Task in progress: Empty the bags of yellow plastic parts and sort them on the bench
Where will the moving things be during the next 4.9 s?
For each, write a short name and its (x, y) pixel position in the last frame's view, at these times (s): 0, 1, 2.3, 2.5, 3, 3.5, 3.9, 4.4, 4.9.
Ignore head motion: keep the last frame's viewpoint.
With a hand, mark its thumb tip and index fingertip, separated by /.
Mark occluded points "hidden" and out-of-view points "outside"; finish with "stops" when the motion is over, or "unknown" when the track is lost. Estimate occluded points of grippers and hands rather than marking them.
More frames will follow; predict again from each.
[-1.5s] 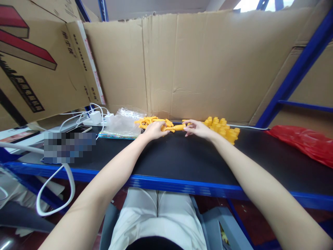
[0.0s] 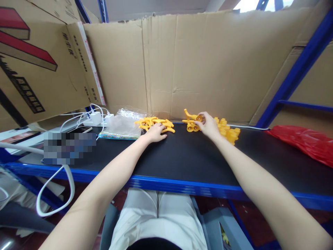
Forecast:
yellow corkscrew with sleeve: (194, 117) (186, 126) stops
yellow T-handle corkscrew: hidden hidden hidden hidden (169, 128) (171, 128) (167, 134) stops
left hand: (166, 135)/(167, 130) (167, 137)/(167, 135) (165, 134)/(169, 133) (164, 133)/(169, 132) (165, 130)/(167, 128) (169, 128)/(168, 127) (171, 125)/(168, 127) (173, 134)/(168, 136) (174, 135)/(170, 137)
right hand: (195, 122)/(197, 116) (191, 129)/(190, 126) unknown

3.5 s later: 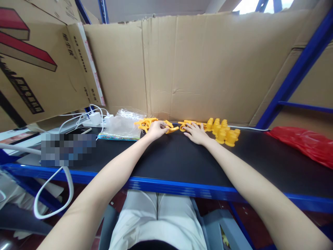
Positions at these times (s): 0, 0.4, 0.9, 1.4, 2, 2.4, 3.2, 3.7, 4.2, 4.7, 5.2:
yellow T-handle corkscrew: (171, 128) (167, 135) (168, 134) (169, 135) (169, 133) (171, 132) (171, 133) (171, 134) (170, 134) (167, 134) (167, 134)
yellow plastic sleeve: hidden hidden hidden hidden hidden hidden hidden (209, 122) (192, 128) (186, 136) (188, 129)
left hand: (168, 129)/(168, 128) (171, 126)/(168, 127) (172, 135)/(167, 137) (173, 136)/(169, 138) (173, 134)/(166, 137) (173, 136)/(166, 138) (173, 137)/(166, 139) (173, 137)/(167, 140) (172, 137)/(167, 139) (167, 137)/(164, 138) (166, 138)/(164, 137)
right hand: (185, 133)/(182, 128) (187, 131)/(184, 128) (212, 127)/(210, 120) (214, 126)/(210, 124) (213, 126)/(211, 123) (216, 127)/(212, 122) (212, 131)/(207, 125) (211, 127)/(212, 120) (187, 135)/(193, 130) (185, 137)/(186, 133) (190, 132)/(190, 128)

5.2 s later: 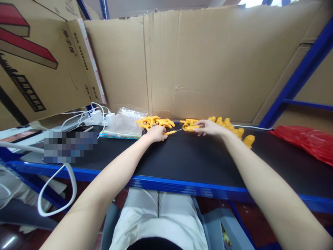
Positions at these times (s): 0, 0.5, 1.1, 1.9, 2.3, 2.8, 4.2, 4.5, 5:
yellow T-handle corkscrew: (169, 133) (169, 128) (170, 126) (169, 126) (169, 125) (170, 126) (169, 126) (169, 127) (187, 114)
yellow plastic sleeve: (190, 128) (184, 125) (183, 127) (182, 126) (182, 126) (183, 127) (181, 125) (181, 126) (198, 117)
left hand: (167, 136)/(165, 136) (168, 131)/(168, 129) (167, 129)/(168, 127) (166, 128)/(167, 126) (166, 128)/(167, 125) (167, 128)/(168, 125) (169, 129)/(166, 125) (169, 129)/(166, 125) (169, 130)/(169, 119)
right hand: (192, 130)/(192, 127) (185, 128)/(185, 122) (184, 128)/(184, 124) (185, 128)/(187, 127) (185, 122)/(186, 130) (186, 121)/(189, 130) (185, 127)/(184, 122) (184, 127)/(184, 123) (195, 120)/(197, 114)

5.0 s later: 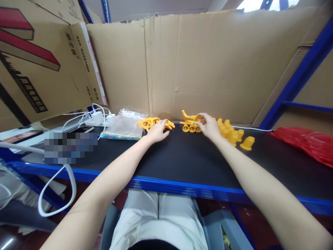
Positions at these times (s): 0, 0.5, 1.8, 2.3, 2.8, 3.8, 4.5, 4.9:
yellow T-handle corkscrew: (187, 116) (177, 116) (183, 122) stops
yellow plastic sleeve: (198, 119) (181, 122) (181, 128) stops
yellow T-handle corkscrew: hidden hidden hidden hidden (166, 126) (169, 134) (164, 149) (167, 141)
left hand: (169, 132)/(169, 121) (168, 132)/(168, 122) (167, 136)/(166, 131) (166, 136)/(165, 134) (162, 132)/(166, 131) (163, 124)/(167, 122) (172, 151)/(174, 136) (173, 135)/(169, 136)
right hand: (195, 122)/(197, 116) (182, 124)/(179, 122) (194, 128)/(195, 120) unknown

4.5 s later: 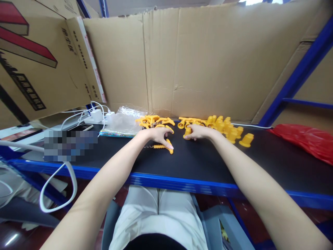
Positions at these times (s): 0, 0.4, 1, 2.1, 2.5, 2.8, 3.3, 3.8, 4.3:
yellow T-handle corkscrew: (164, 147) (167, 138) (171, 138) (168, 128) stops
yellow plastic sleeve: (188, 133) (187, 132) (186, 132) (186, 128) (186, 127) (186, 126) (181, 127) stops
left hand: (172, 148)/(174, 134) (173, 132)/(168, 134) (172, 138)/(169, 137) (164, 131)/(163, 127) stops
right hand: (185, 139)/(186, 135) (184, 138)/(186, 134) (183, 137)/(186, 134) (187, 132)/(187, 129) (187, 131)/(185, 127) (186, 131)/(184, 126) (182, 131)/(179, 122) (182, 123)/(182, 126) (182, 127)/(183, 128)

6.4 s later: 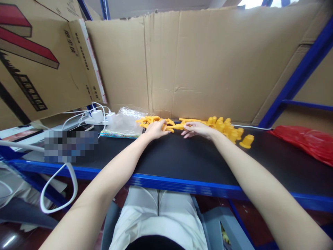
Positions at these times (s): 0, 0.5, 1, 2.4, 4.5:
yellow T-handle corkscrew: (170, 127) (169, 127) (170, 126) (177, 117) (182, 121)
right hand: (183, 127)/(181, 128) (184, 126)/(183, 125) (184, 125)/(184, 124) (177, 126)/(176, 123) (222, 131)/(231, 132)

